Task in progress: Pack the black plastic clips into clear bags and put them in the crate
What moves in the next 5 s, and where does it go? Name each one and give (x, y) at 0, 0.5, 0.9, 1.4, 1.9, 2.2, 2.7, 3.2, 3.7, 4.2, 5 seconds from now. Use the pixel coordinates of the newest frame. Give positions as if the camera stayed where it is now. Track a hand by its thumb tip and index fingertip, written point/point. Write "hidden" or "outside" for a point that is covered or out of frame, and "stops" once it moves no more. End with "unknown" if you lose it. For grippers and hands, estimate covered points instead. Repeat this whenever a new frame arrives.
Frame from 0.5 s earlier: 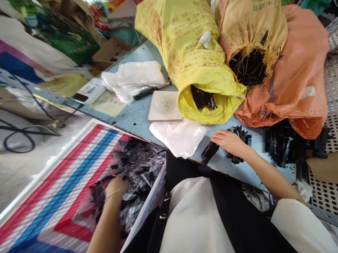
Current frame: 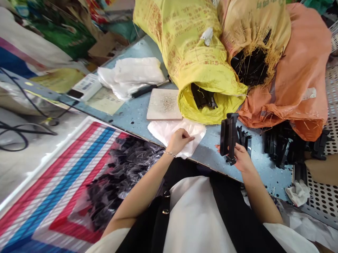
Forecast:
black plastic clip: (229, 137) (208, 132) (202, 153) (160, 154) (120, 157) hidden hidden hidden hidden hidden hidden
black plastic clip: hidden (231, 145) (231, 145) (231, 145) (217, 145) (225, 128) (199, 119) (198, 147) (184, 156) (172, 177) hidden
black plastic clip: hidden hidden hidden hidden hidden hidden (237, 145) (237, 145) (237, 145) (237, 145) (215, 148)
clear plastic bag: (190, 139) (187, 137) (194, 137) (159, 151) (121, 157) hidden hidden hidden hidden hidden hidden
clear plastic bag: hidden hidden hidden hidden hidden (193, 135) (188, 138) (193, 139) (182, 152) (171, 176) hidden
left hand: (192, 137)/(188, 139) (179, 137)/(186, 136) (186, 146)/(196, 133) (161, 175)/(169, 165) (139, 154)/(139, 158) (194, 141)/(195, 142) (183, 136)/(187, 136) (189, 152)/(202, 140) (181, 168)/(189, 166) (170, 176)/(173, 175) (150, 153)/(148, 142)
right hand: (227, 146)/(223, 146) (207, 138)/(205, 140) (202, 155)/(198, 159) (223, 151)/(214, 144) (229, 141)/(225, 139) (227, 143)/(223, 141) (199, 135)/(198, 133) (203, 151)/(201, 157) (186, 163)/(180, 157) (180, 180)/(177, 167) (208, 148)/(209, 139)

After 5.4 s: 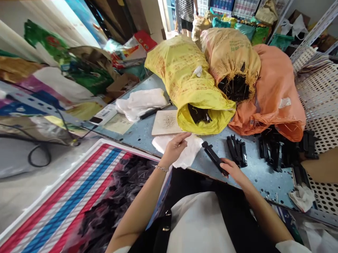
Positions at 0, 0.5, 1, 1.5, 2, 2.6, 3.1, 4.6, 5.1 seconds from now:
black plastic clip: (215, 159) (205, 154) (208, 155) (178, 166) (119, 183) hidden hidden hidden hidden
black plastic clip: (233, 151) (233, 151) (233, 151) (233, 151) (230, 152) (209, 136) (204, 138) (202, 145) (176, 154)
clear plastic bag: (190, 142) (199, 147) (209, 149) (180, 164) (120, 183) hidden hidden hidden hidden
clear plastic bag: hidden hidden hidden hidden hidden (188, 147) (184, 145) (198, 140) (177, 153)
left hand: (187, 143)/(192, 134) (198, 166)/(211, 159) (206, 178)/(214, 164) (179, 177)/(181, 172) (134, 181)/(129, 186) (187, 147)/(184, 150) (177, 146)/(184, 145) (192, 154)/(192, 158) (163, 163)/(163, 165)
right hand: (218, 166)/(216, 165) (209, 158)/(205, 164) (208, 165)/(207, 163) (217, 160)/(210, 154) (234, 141)/(230, 138) (207, 148)/(206, 153) (204, 150)/(204, 155) (203, 155)/(204, 161) (204, 167)/(196, 164)

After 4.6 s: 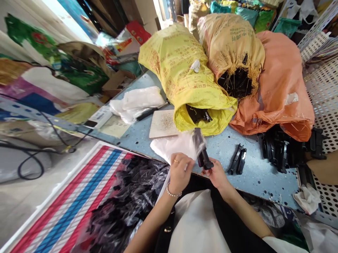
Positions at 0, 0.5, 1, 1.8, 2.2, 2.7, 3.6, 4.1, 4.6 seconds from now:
black plastic clip: (202, 149) (174, 160) (106, 203) hidden hidden hidden hidden hidden hidden
black plastic clip: (238, 160) (238, 160) (239, 161) (206, 142) (203, 156) (197, 155) (117, 219) hidden hidden
clear plastic bag: (198, 143) (175, 159) (107, 203) hidden hidden hidden hidden hidden hidden
clear plastic bag: hidden hidden hidden (184, 151) (185, 145) (190, 150) (119, 218) hidden hidden
left hand: (191, 159)/(192, 163) (161, 171)/(160, 172) (126, 188)/(116, 197) (186, 150)/(184, 152) (177, 148)/(184, 140) (180, 170)/(190, 157) (130, 207)/(124, 213) (170, 158)/(172, 150) unknown
right hand: (203, 160)/(204, 166) (204, 174)/(196, 170) (242, 163)/(243, 153) (206, 147)/(202, 151) (202, 163)/(202, 167) (198, 159)/(192, 166) (199, 166)/(196, 161) (202, 149)/(199, 147) (201, 112)/(200, 109)

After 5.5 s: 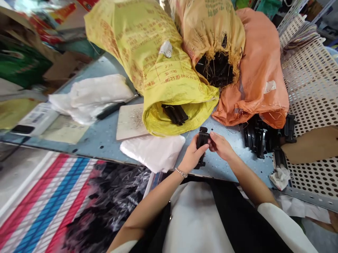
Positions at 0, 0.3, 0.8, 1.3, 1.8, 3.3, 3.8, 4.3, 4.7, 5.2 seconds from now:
black plastic clip: (202, 146) (198, 154) (179, 135) (204, 154) (209, 160) stops
black plastic clip: hidden hidden hidden (179, 115) (180, 128) (193, 149) (182, 140) (184, 139) (185, 144) (194, 153)
black plastic clip: hidden hidden hidden (166, 114) (166, 114) (166, 114) (166, 114) (166, 114) (166, 114) (174, 124)
right hand: (210, 136)/(208, 147) (197, 173)/(203, 169) (194, 158)/(197, 157) (188, 118)/(191, 122) (194, 142)/(193, 138) (192, 168)/(199, 166) (194, 153)/(197, 160) (193, 151)/(196, 159) (188, 144)/(194, 150) (180, 125)/(181, 133)

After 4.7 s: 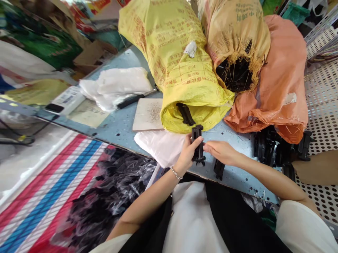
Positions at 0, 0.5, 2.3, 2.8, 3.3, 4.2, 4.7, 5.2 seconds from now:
black plastic clip: (198, 145) (227, 166) stops
black plastic clip: (185, 114) (191, 124) (196, 135) (195, 142) (213, 155) stops
black plastic clip: hidden hidden hidden hidden hidden (202, 148) (195, 148) (205, 152)
right hand: (201, 145)/(205, 151) (194, 124)/(194, 132) (201, 154)/(202, 160) (202, 144)/(203, 150) (193, 105)/(195, 100) (211, 135)/(209, 143) (205, 130)/(204, 133) (194, 109)/(193, 109)

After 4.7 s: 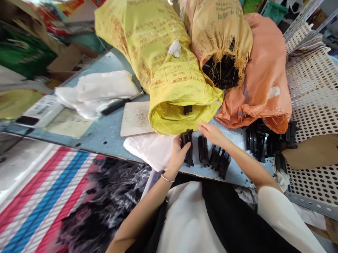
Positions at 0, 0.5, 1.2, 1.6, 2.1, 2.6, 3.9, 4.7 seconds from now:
black plastic clip: (187, 148) (198, 150) stops
black plastic clip: (187, 110) (187, 114) (197, 156) (198, 155) (189, 155) (169, 194) (174, 162) (151, 174)
clear plastic bag: hidden hidden hidden hidden hidden hidden (165, 146) (153, 160)
left hand: (192, 143)/(184, 134) (187, 142)/(185, 135) (193, 139)/(201, 141) (203, 149)/(201, 142) (191, 143)/(194, 148) (177, 167)/(185, 184) (159, 154)/(168, 140) (154, 192)/(169, 175)
right hand: (196, 128)/(195, 132) (183, 108)/(183, 109) (200, 141)/(198, 135) (202, 139)/(205, 138) (190, 174)/(194, 166) (188, 181)/(184, 173) (183, 164)/(181, 175) (163, 174)/(167, 178)

